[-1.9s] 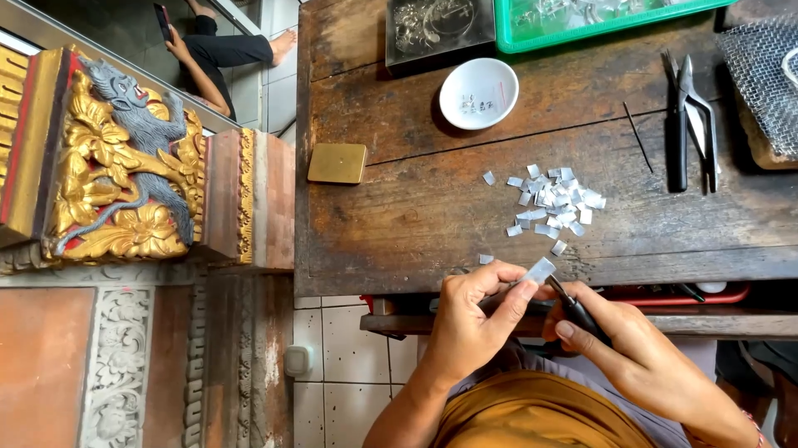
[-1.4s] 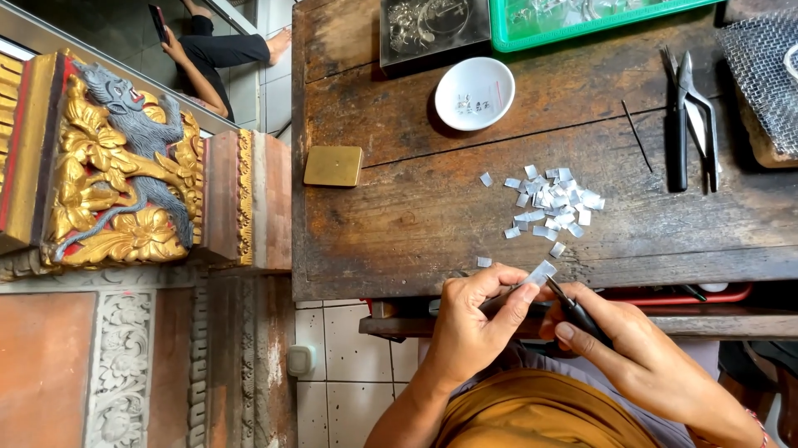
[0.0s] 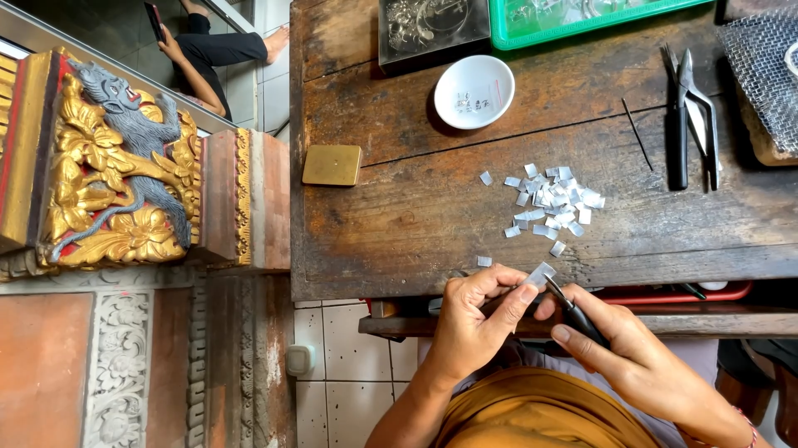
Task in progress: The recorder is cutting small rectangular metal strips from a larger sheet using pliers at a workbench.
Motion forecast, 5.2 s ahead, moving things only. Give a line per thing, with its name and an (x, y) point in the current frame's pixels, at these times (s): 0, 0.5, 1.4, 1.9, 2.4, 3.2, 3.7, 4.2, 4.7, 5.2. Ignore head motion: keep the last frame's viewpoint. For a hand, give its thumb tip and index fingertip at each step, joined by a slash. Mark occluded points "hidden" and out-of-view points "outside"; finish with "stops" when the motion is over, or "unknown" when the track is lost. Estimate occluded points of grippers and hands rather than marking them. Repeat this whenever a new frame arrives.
black-handled cutting pliers: (575, 314) (575, 317) (580, 313) (586, 290) (578, 307) (578, 313) (583, 320) (587, 294) (589, 295) (578, 301)
long silver metal strip: (527, 284) (531, 290) (530, 288) (531, 268) (529, 270) (525, 281) (533, 295) (536, 270) (525, 247) (522, 270)
left hand: (530, 289)/(532, 290) (535, 296)/(534, 297) (530, 294)/(532, 293) (537, 271)/(536, 275) (535, 279)/(534, 279) (532, 288)/(533, 285) (542, 304)/(543, 301) (547, 275)/(551, 277) (532, 256)/(541, 256) (533, 276)/(532, 274)
right hand: (552, 332)/(541, 319) (558, 333)/(554, 288) (568, 338)/(554, 308) (570, 313)/(559, 295) (559, 324)/(543, 296) (555, 327)/(548, 291) (563, 338)/(556, 310) (565, 311)/(556, 294) (571, 316)/(558, 294) (561, 320)/(550, 291)

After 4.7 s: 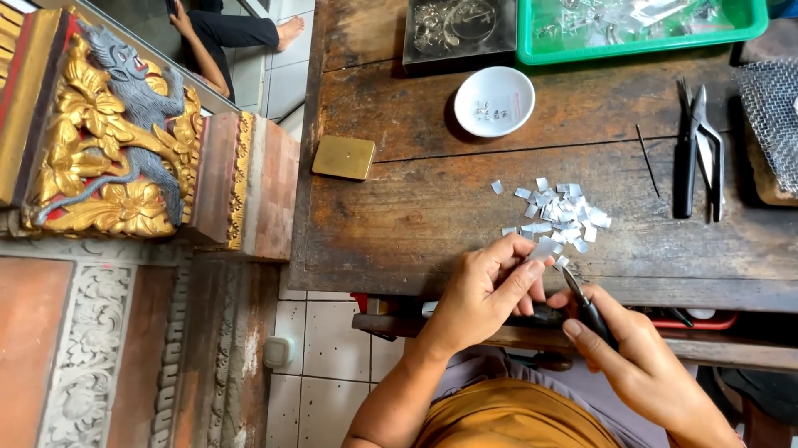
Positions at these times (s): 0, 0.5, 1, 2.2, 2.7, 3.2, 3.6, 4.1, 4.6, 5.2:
black-handled cutting pliers: (587, 310) (577, 314) (576, 316) (593, 316) (584, 319) (576, 321) (573, 328) (576, 333) (577, 332) (593, 298)
long silver metal strip: (534, 256) (529, 279) (529, 280) (536, 268) (537, 279) (531, 290) (526, 298) (526, 300) (528, 302) (541, 276)
left hand: (540, 265)/(548, 266) (540, 285)/(538, 283) (542, 288)/(538, 286) (541, 277)/(548, 284) (544, 285)/(547, 292) (543, 294)/(540, 296) (539, 303)/(538, 310) (538, 308)/(537, 317) (540, 310)/(542, 320) (556, 281)/(563, 286)
right hand: (568, 329)/(556, 306) (559, 332)/(549, 303) (557, 333)/(545, 305) (566, 329)/(554, 305) (565, 336)/(546, 302) (553, 337)/(542, 306) (552, 343)/(539, 311) (561, 349)/(543, 326) (554, 346)/(544, 317) (573, 318)/(564, 304)

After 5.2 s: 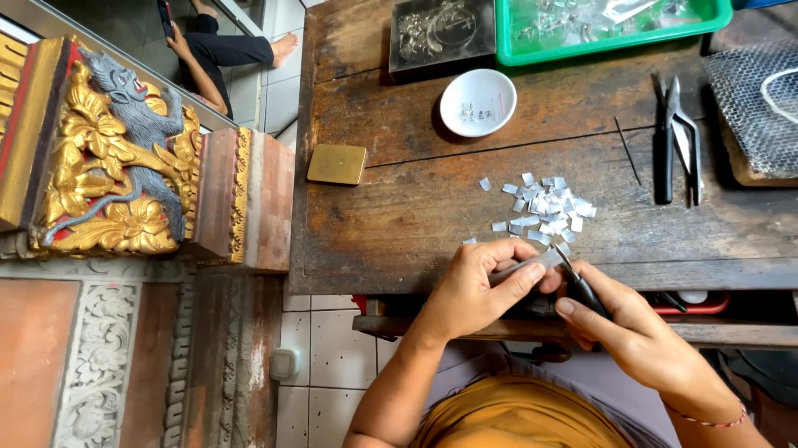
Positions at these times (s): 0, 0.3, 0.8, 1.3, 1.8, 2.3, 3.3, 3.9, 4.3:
black-handled cutting pliers: (579, 286) (586, 291) (572, 310) (568, 312) stops
long silver metal strip: (526, 265) (535, 266) (527, 270) (524, 280) (525, 279) (522, 285) (519, 274) (524, 279) (523, 281)
left hand: (539, 269)/(547, 274) (546, 269)/(550, 263) (541, 274)/(537, 273) (540, 283)/(534, 281) (539, 283)/(534, 283) (535, 288)/(530, 292) (532, 277)/(525, 283) (538, 282)/(534, 285) (538, 285)/(535, 289)
right hand: (561, 306)/(552, 294) (568, 309)/(562, 296) (553, 330)/(541, 307) (552, 329)/(545, 313) (551, 329)/(546, 307) (551, 334)/(541, 310) (551, 328)/(534, 298) (552, 328)/(542, 309) (552, 332)/(545, 297)

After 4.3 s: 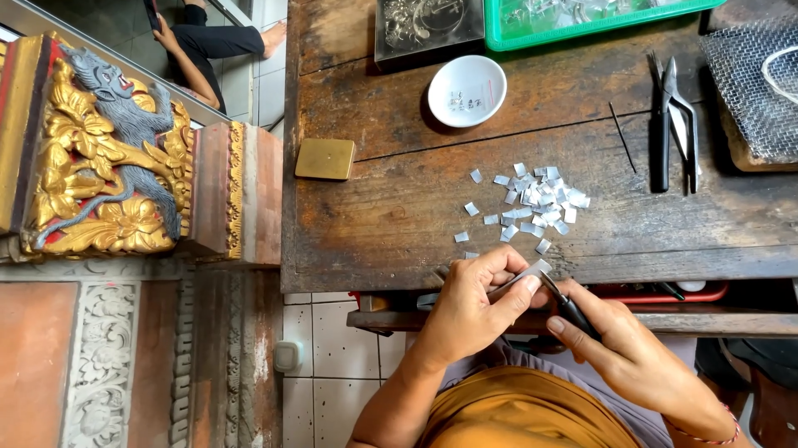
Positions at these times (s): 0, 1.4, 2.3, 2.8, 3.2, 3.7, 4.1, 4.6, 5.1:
black-handled cutting pliers: (569, 310) (565, 294) (573, 314) (670, 189) (744, 180) (737, 184) (704, 175) (691, 194) (682, 173)
long silver metal strip: (519, 277) (501, 265) hidden hidden hidden hidden hidden hidden hidden
left hand: (534, 281)/(531, 285) (519, 265)/(518, 272) (516, 347)/(512, 358) (442, 211)/(460, 217) (501, 184)/(518, 197) (505, 192)/(518, 183) (510, 187)/(520, 186) (513, 189)/(521, 199) (521, 188)/(529, 200)
right hand: (550, 327)/(543, 290) (545, 309)/(543, 302) (564, 288)/(572, 290) (632, 179)/(634, 182) (697, 186)/(685, 183) (685, 191)/(674, 192) (653, 180)/(654, 181) (651, 189)/(652, 189) (637, 176)/(638, 175)

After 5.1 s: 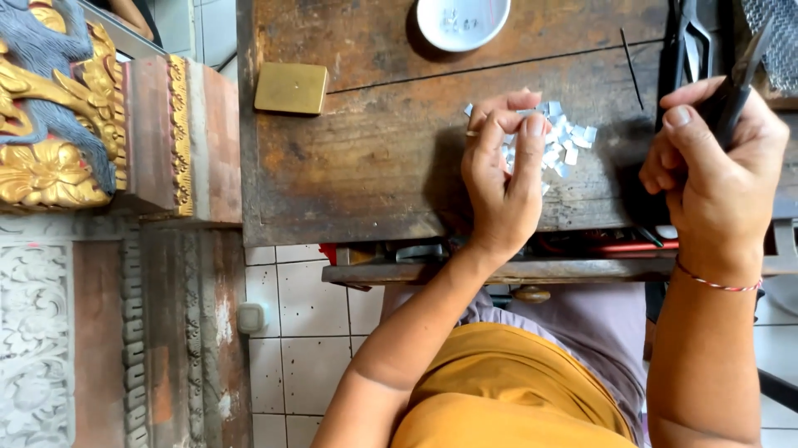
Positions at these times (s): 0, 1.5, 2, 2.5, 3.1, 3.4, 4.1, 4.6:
black-handled cutting pliers: (729, 102) (718, 113) (730, 103) (744, 91) (724, 114) (707, 144) (622, 263) (615, 240)
long silver metal strip: hidden hidden hidden hidden (402, 333) (489, 232) (540, 251) (524, 253)
right hand: (673, 108)/(675, 107) (673, 128)/(667, 115) (726, 149)/(725, 142) (681, 103)/(679, 89) (672, 118)/(674, 107) (653, 159)/(649, 146) (586, 245)/(600, 241) (578, 254)/(576, 239)

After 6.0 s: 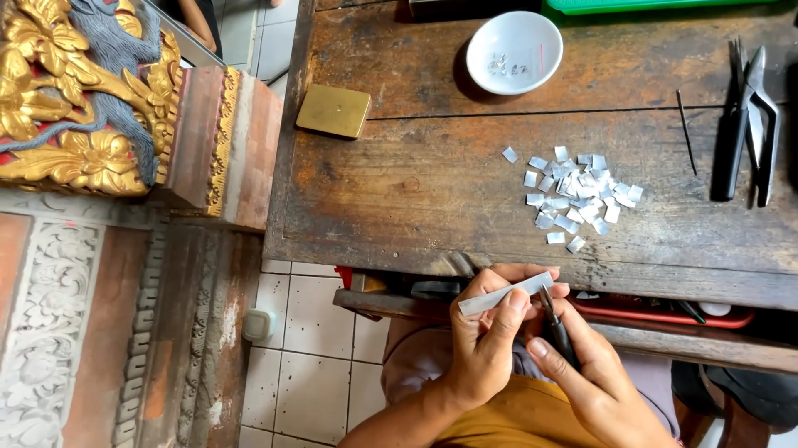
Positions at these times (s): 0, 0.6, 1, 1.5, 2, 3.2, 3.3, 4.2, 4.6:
black-handled cutting pliers: (557, 332) (552, 332) (552, 334) (554, 334) (572, 338) (561, 326) (562, 322) (755, 88) (663, 134)
long silver metal strip: (505, 292) (512, 292) (514, 301) (515, 304) (524, 303) (518, 202) (507, 200) (605, 83) (569, 131)
left hand: (517, 294)/(523, 307) (512, 281)/(514, 296) (522, 291)/(519, 303) (522, 296)/(519, 310) (533, 297)/(527, 308) (551, 181)/(543, 186) (540, 174)/(536, 182) (610, 92)/(617, 91) (572, 130)/(571, 140)
right hand: (544, 354)/(552, 300) (539, 348)/(538, 291) (543, 353)/(546, 298) (536, 354)/(536, 299) (555, 358)/(551, 303) (548, 333)/(556, 318) (547, 328)/(555, 313) (678, 127)/(708, 96) (628, 159)/(617, 145)

